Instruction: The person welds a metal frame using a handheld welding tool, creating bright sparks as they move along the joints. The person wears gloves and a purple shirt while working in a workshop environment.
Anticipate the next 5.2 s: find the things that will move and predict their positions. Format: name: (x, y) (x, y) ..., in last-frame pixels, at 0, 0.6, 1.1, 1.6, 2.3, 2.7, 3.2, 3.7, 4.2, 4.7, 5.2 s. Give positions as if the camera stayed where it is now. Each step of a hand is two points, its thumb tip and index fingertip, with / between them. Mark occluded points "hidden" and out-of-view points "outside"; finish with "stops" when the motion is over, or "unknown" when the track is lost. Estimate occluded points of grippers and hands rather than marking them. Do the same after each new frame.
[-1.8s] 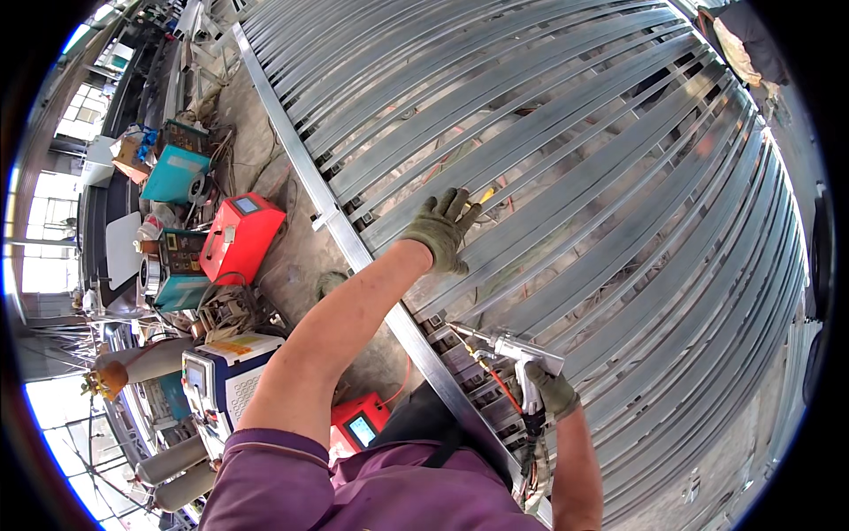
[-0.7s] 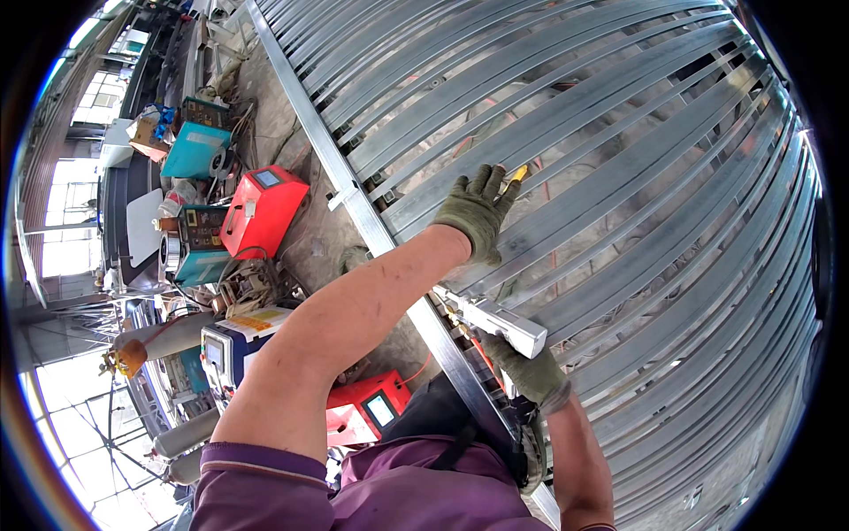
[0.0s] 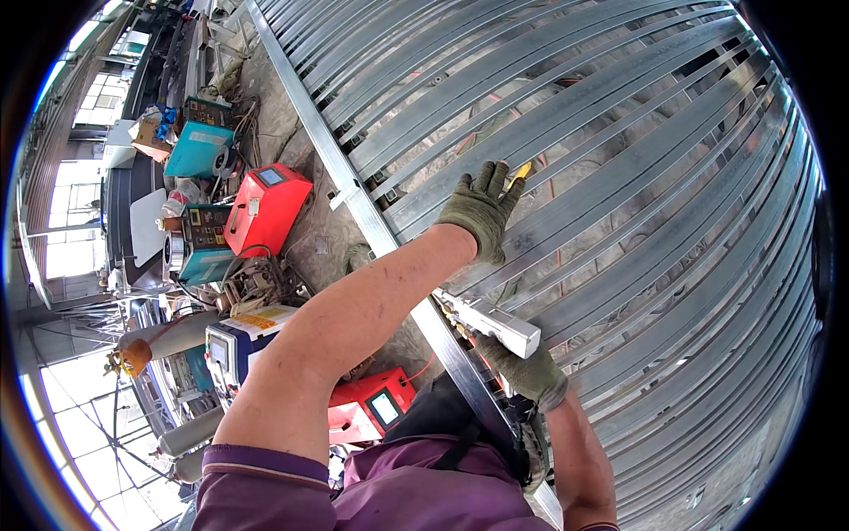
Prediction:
silver handheld laser welding gun: (499, 327) (498, 329) (500, 330) (501, 331) (504, 335) (506, 336) (508, 340) (510, 344) (512, 347) (514, 350) (516, 354)
right hand: (480, 345)/(477, 329) (477, 351)/(477, 330) (477, 354)/(478, 334) (480, 358)/(479, 336) (483, 359)/(482, 337) (484, 359)/(483, 342) (488, 360)/(484, 342) (489, 365)/(488, 343) (491, 366)/(489, 346) (492, 370)/(490, 348) (496, 374)/(494, 353)

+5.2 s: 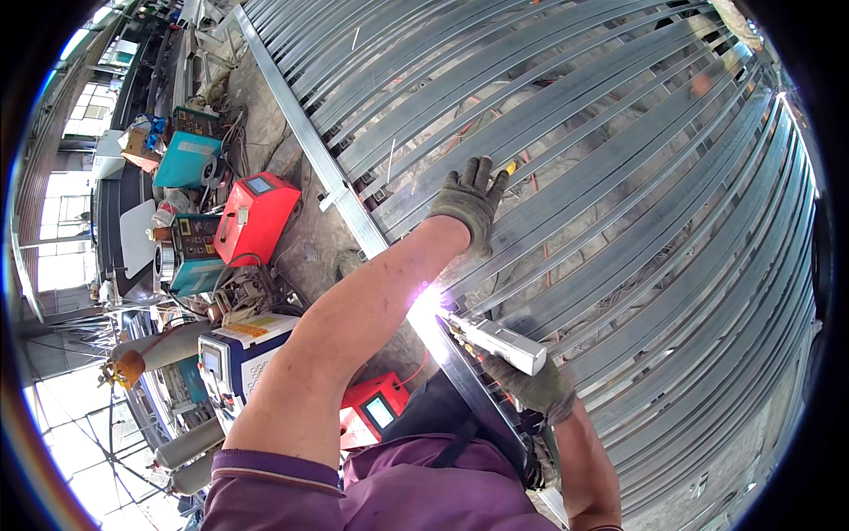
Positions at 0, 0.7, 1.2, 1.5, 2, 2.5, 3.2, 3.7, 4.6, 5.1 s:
silver handheld laser welding gun: (507, 345) (509, 349) (512, 356) (518, 341) (492, 324) (487, 325) (487, 326) (488, 327) (492, 331) (494, 333)
right hand: (488, 365)/(485, 346) (489, 373)/(487, 352) (493, 378)/(494, 358) (494, 363)/(495, 341) (470, 347)/(471, 328) (466, 350)/(468, 332) (466, 352)/(469, 337) (468, 354)/(471, 336) (471, 357)/(473, 336) (473, 360)/(475, 338)

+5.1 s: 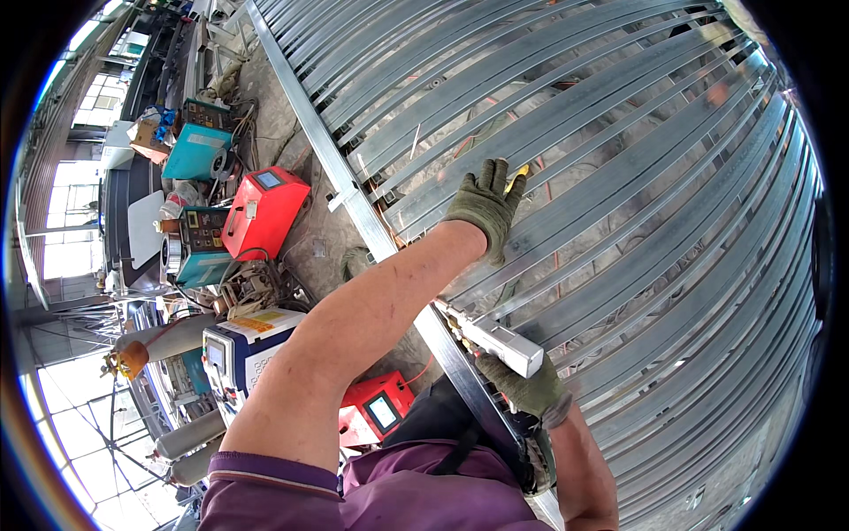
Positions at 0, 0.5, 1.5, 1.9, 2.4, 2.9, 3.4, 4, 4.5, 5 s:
silver handheld laser welding gun: (503, 342) (505, 345) (508, 353) (511, 354) (513, 357) (514, 361) (515, 365) (508, 377) (514, 373) (513, 358)
right hand: (480, 369)/(483, 347) (483, 372)/(485, 348) (488, 376)/(488, 356) (489, 378)/(491, 356) (490, 382)/(495, 359) (493, 384)/(495, 362) (493, 388)/(495, 366) (486, 399)/(493, 377) (490, 392)/(497, 368) (486, 375)/(491, 351)

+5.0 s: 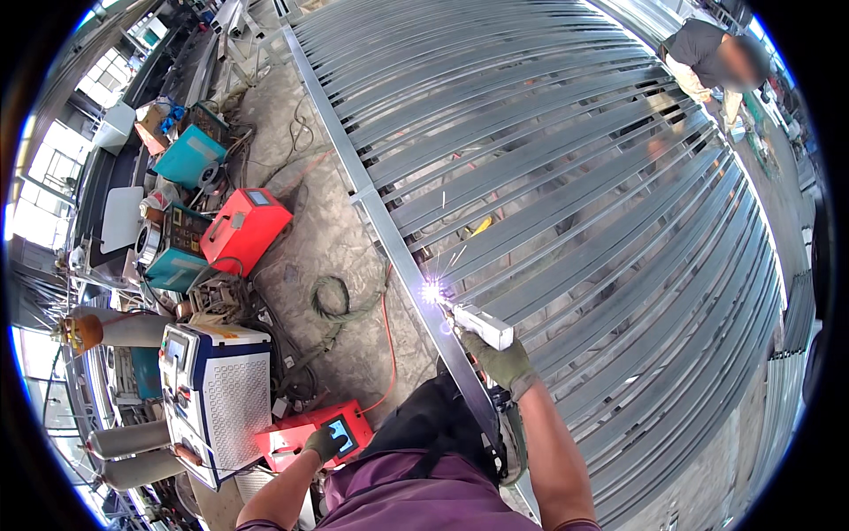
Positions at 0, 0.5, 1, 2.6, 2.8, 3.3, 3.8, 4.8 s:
silver handheld laser welding gun: (484, 327) (495, 336) (548, 417) (496, 301) (485, 293) (468, 288) stops
left hand: (348, 438)/(336, 429) (345, 440)/(341, 434) (330, 408)/(326, 399) (449, 242)/(447, 244) stops
right hand: (464, 338)/(465, 326) (475, 347)/(477, 330) (530, 424)/(534, 411) (480, 313)/(479, 306) (469, 304)/(468, 295) (450, 298)/(451, 292) stops

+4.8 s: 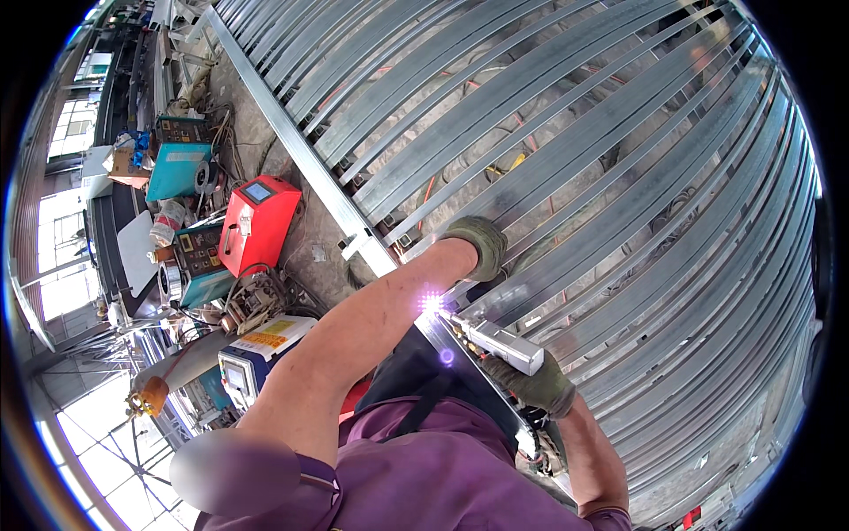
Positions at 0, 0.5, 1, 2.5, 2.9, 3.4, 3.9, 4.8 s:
silver handheld laser welding gun: (507, 345) (508, 348) (512, 351) (488, 297) (482, 293) (478, 295) stops
left hand: (484, 265)/(478, 259) (484, 264)/(479, 258) (488, 264)/(481, 259) (471, 231)/(451, 212) (474, 231)/(457, 209) (468, 226)/(457, 210) (475, 231)/(458, 208) unknown
right hand: (490, 366)/(486, 344) (493, 366)/(488, 344) (493, 371)/(492, 354) (463, 319)/(464, 301) (460, 313)/(458, 296) (456, 319)/(456, 300) stops

